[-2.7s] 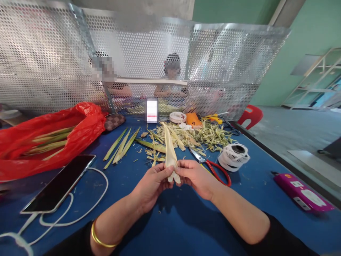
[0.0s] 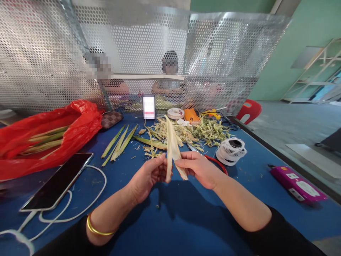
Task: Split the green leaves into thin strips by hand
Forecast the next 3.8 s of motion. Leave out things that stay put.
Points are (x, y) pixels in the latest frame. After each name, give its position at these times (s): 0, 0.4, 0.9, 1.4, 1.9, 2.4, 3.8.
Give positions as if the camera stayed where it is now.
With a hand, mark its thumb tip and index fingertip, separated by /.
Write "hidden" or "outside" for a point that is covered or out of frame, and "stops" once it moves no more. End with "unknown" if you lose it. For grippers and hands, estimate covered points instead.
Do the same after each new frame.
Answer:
pale green leaf: (174, 148) (168, 158) (173, 159) (179, 169) (214, 135) (195, 142) (175, 164)
thin pale leaf strip: hidden hidden hidden (167, 181) (122, 145) (111, 122) (119, 125)
left hand: (166, 156)/(171, 169) (173, 160)/(172, 168) (169, 161)/(168, 172) (171, 158)/(165, 171) (126, 133)/(122, 143) (114, 120)/(116, 121) (164, 167)/(166, 175)
right hand: (174, 162)/(178, 168) (168, 164)/(168, 171) (170, 160)/(174, 166) (171, 163)/(179, 172) (210, 134)/(211, 143) (194, 143)/(195, 154) (188, 156)/(188, 159)

